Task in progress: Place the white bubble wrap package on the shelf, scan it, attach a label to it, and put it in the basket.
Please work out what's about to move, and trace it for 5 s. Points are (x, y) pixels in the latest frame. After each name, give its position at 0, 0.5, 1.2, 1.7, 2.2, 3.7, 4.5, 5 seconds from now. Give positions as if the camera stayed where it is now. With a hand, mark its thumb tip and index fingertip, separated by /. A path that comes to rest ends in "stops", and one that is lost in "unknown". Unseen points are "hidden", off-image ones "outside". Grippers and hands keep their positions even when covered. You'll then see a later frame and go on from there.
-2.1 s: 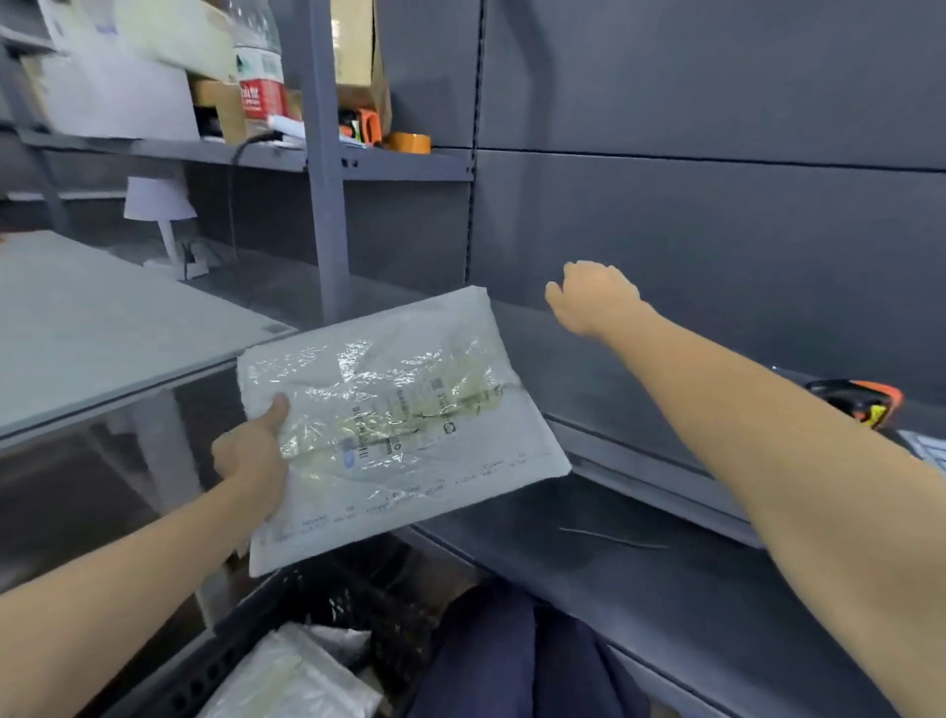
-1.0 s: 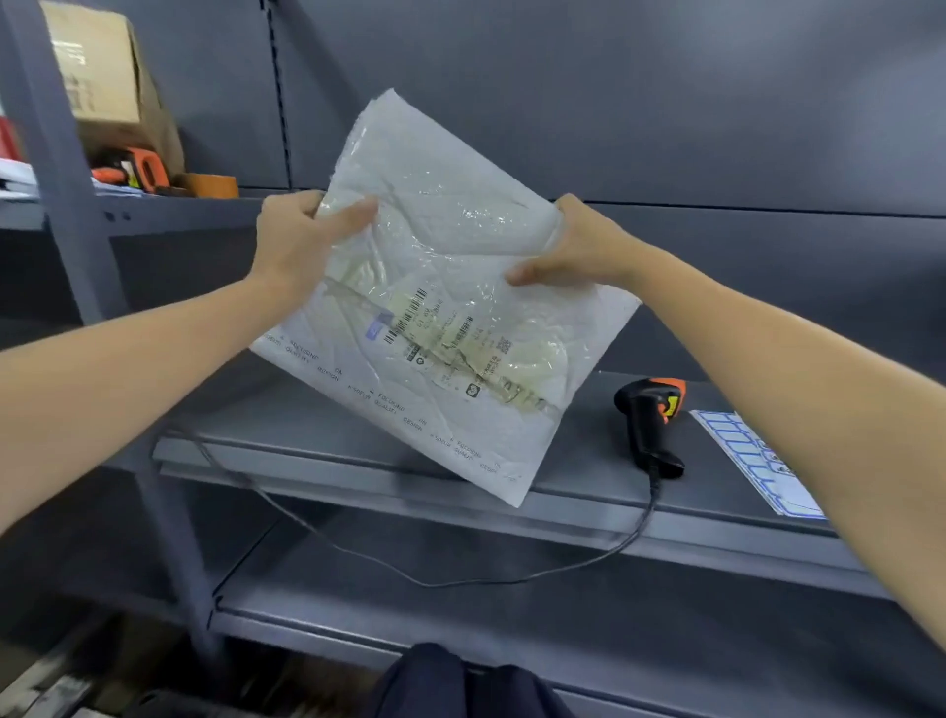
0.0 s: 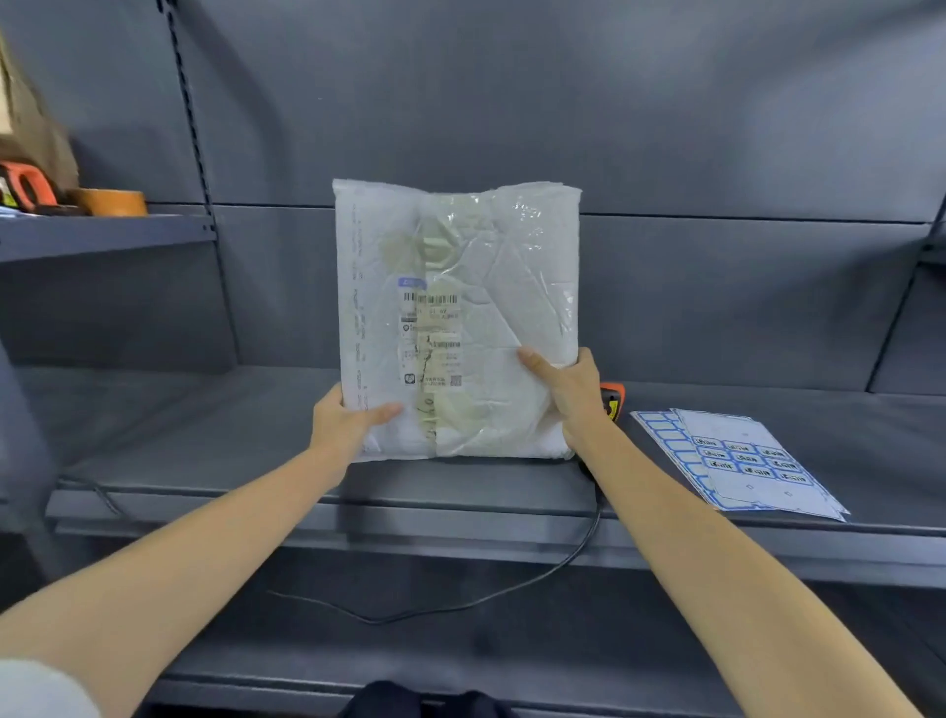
white bubble wrap package: (458, 321) (443, 325) (444, 326) (472, 324) (471, 321) (434, 419) (405, 452) (405, 452)
black and orange barcode scanner: (609, 406) (592, 426) (651, 385) (459, 380) (429, 376) (593, 417) (564, 407) (564, 407)
sheet of handwritten blue labels: (751, 462) (751, 462) (751, 462) (751, 462) (751, 462) (751, 462) (768, 463) (646, 355)
left hand: (403, 405)/(378, 381) (397, 405)/(374, 385) (401, 407)/(380, 384) (425, 410)/(408, 385) (425, 408)/(405, 386) (376, 441)/(338, 421) (342, 413)/(330, 391) (446, 358)/(438, 357)
right hand: (520, 347)/(553, 350) (601, 406)/(615, 419) (656, 358)/(651, 376) (478, 414)/(484, 409) (459, 414)/(463, 410) (585, 416)/(614, 435) (764, 477)/(825, 482) (670, 335)/(667, 322)

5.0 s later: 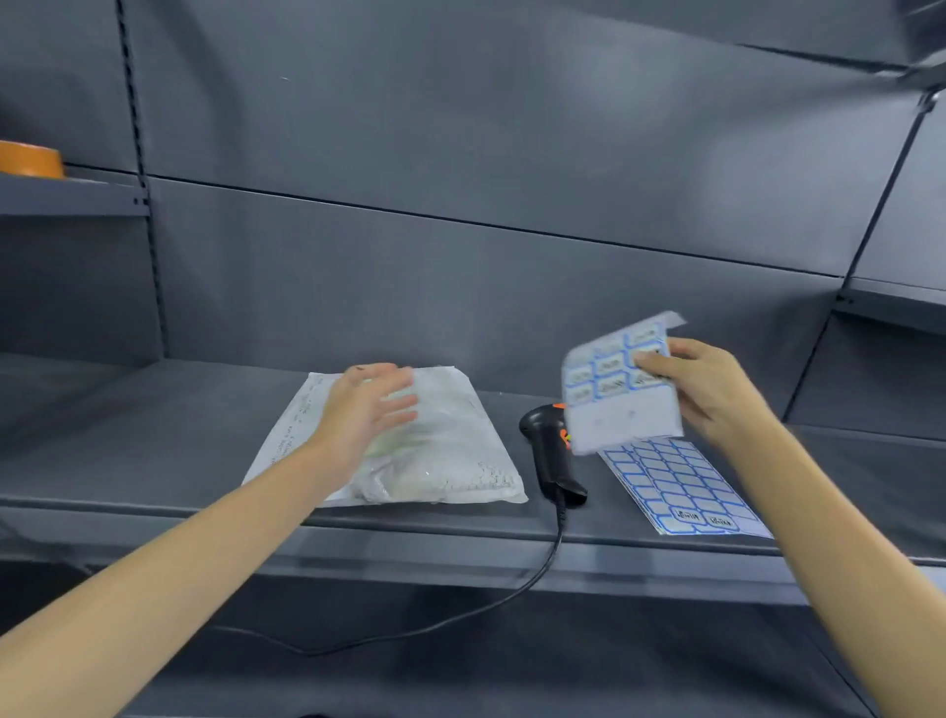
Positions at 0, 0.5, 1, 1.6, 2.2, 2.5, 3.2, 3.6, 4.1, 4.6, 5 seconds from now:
sheet of handwritten blue labels: (621, 388) (413, 409) (393, 426) (400, 422) (404, 422) (402, 420) (352, 402) (263, 391) (238, 396) (271, 385) (439, 355)
small blue-bordered label: (650, 376) (463, 408) (449, 415) (450, 411) (454, 399) (447, 408) (478, 391) (418, 404) (393, 435) (402, 430) (402, 430)
small blue-bordered label: (612, 385) (424, 407) (411, 412) (413, 409) (412, 408) (411, 408) (362, 389) (277, 380) (262, 385) (295, 371) (454, 345)
left hand: (411, 372)/(402, 369) (433, 422)/(440, 392) (419, 429)/(427, 402) (420, 428)/(422, 397) (418, 423)/(416, 396) (413, 425)/(414, 396) (366, 406)/(365, 375) (281, 393)/(280, 364) (263, 400)/(264, 367) (299, 387)/(301, 356) (418, 373)/(402, 366)
right hand: (633, 364)/(631, 352) (456, 390)/(487, 359) (439, 425)/(435, 411) (457, 418)/(453, 418) (469, 402)/(463, 404) (454, 411)/(451, 414) (479, 387)/(474, 392) (413, 403)/(409, 411) (406, 437)/(416, 448) (406, 388)/(399, 403) (482, 320)/(479, 316)

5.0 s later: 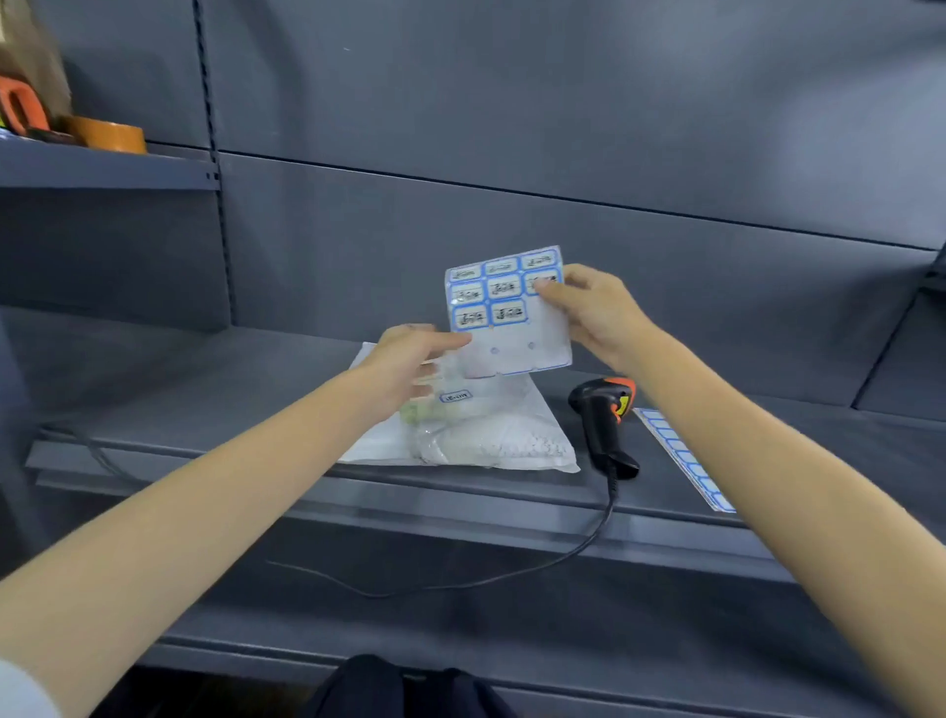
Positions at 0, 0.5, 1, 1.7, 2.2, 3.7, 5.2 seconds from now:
white bubble wrap package: (451, 415) (444, 404) (445, 402) (507, 370) (829, 449) outside outside
sheet of handwritten blue labels: (508, 312) (724, 446) (711, 460) stops
small blue-bordered label: (455, 395) (452, 395) (467, 394) (536, 373) (800, 461) outside outside
small blue-bordered label: (508, 312) (724, 448) hidden hidden hidden hidden hidden
left hand: (473, 339)/(455, 334) (391, 417)/(344, 401) (391, 413)/(373, 387) (443, 398)/(429, 355) (674, 453)/(663, 397) outside outside
right hand: (537, 288)/(534, 284) (745, 437)/(764, 448) (690, 409)/(719, 402) (704, 382)/(730, 349) outside outside outside

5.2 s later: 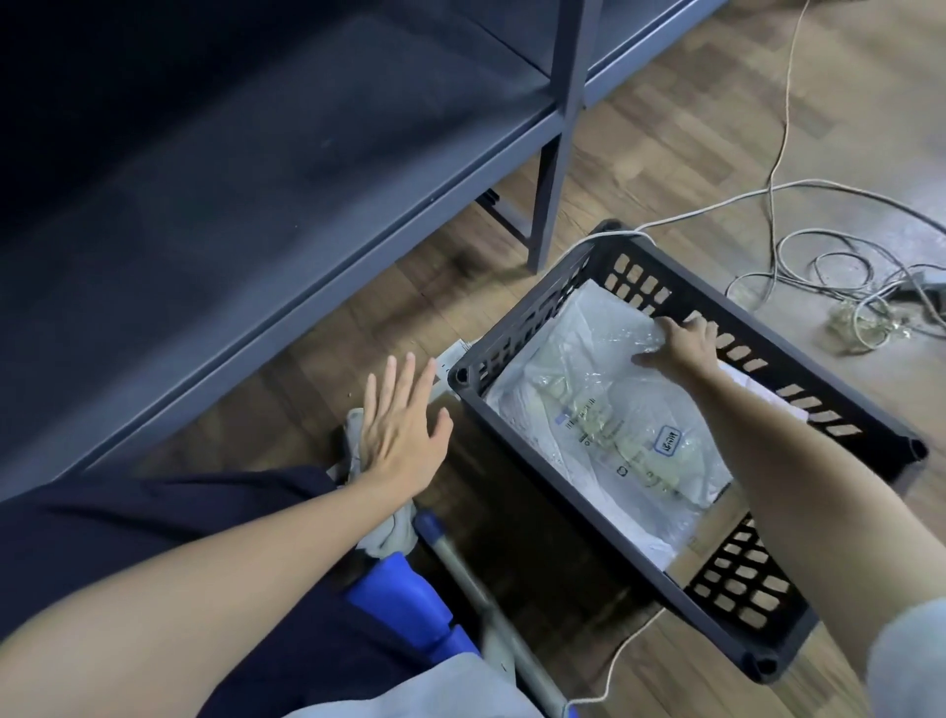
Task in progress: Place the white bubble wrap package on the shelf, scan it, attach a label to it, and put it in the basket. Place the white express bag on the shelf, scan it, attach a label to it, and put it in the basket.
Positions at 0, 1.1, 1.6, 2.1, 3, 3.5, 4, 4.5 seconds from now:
white bubble wrap package: (621, 407) (487, 520) (487, 520) hidden hidden hidden hidden hidden
left hand: (441, 401)/(427, 349) (165, 310)/(126, 235) unknown
right hand: (631, 357)/(655, 324) (305, 223)/(322, 146) outside unknown

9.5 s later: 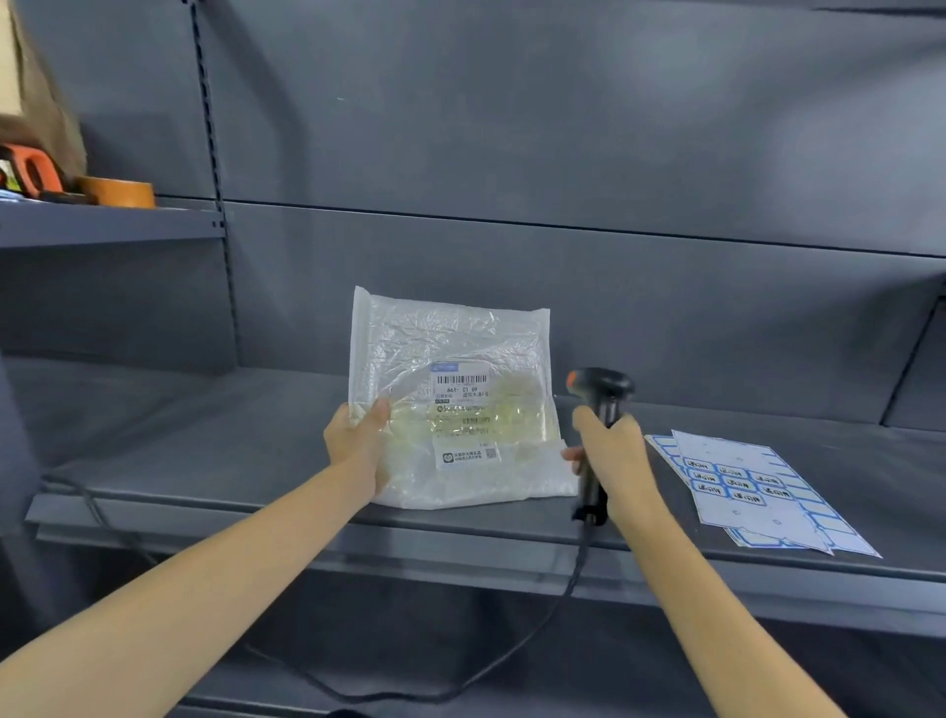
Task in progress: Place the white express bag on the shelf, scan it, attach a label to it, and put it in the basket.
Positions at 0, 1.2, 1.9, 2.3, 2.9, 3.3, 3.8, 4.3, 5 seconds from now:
black and orange barcode scanner: (596, 432) (575, 446) (614, 442) (622, 468) stops
sheet of handwritten blue labels: (743, 489) (743, 489) (743, 489) (743, 489) (765, 496) (627, 399) (487, 434) (471, 448) (474, 440)
white express bag: (458, 403) (451, 436) (449, 479) stops
small blue-bordered label: (746, 497) (746, 497) (746, 497) (746, 497) (762, 504) (621, 390) (493, 418) (486, 428) (497, 425)
left hand: (385, 397)/(378, 415) (393, 404)/(388, 419) (390, 448)/(389, 439) (392, 447)/(383, 436) (371, 453)/(378, 429) (451, 398)/(439, 400) (464, 424)/(465, 410) (464, 432)/(462, 415) (467, 426)/(470, 409)
right hand: (575, 417)/(583, 425) (565, 411)/(572, 420) (603, 449)/(630, 451) (751, 473)/(758, 476) (773, 502)/(806, 510) (632, 391)/(628, 377) (510, 413)/(541, 390) (479, 434)/(480, 420) (495, 421)/(486, 426)

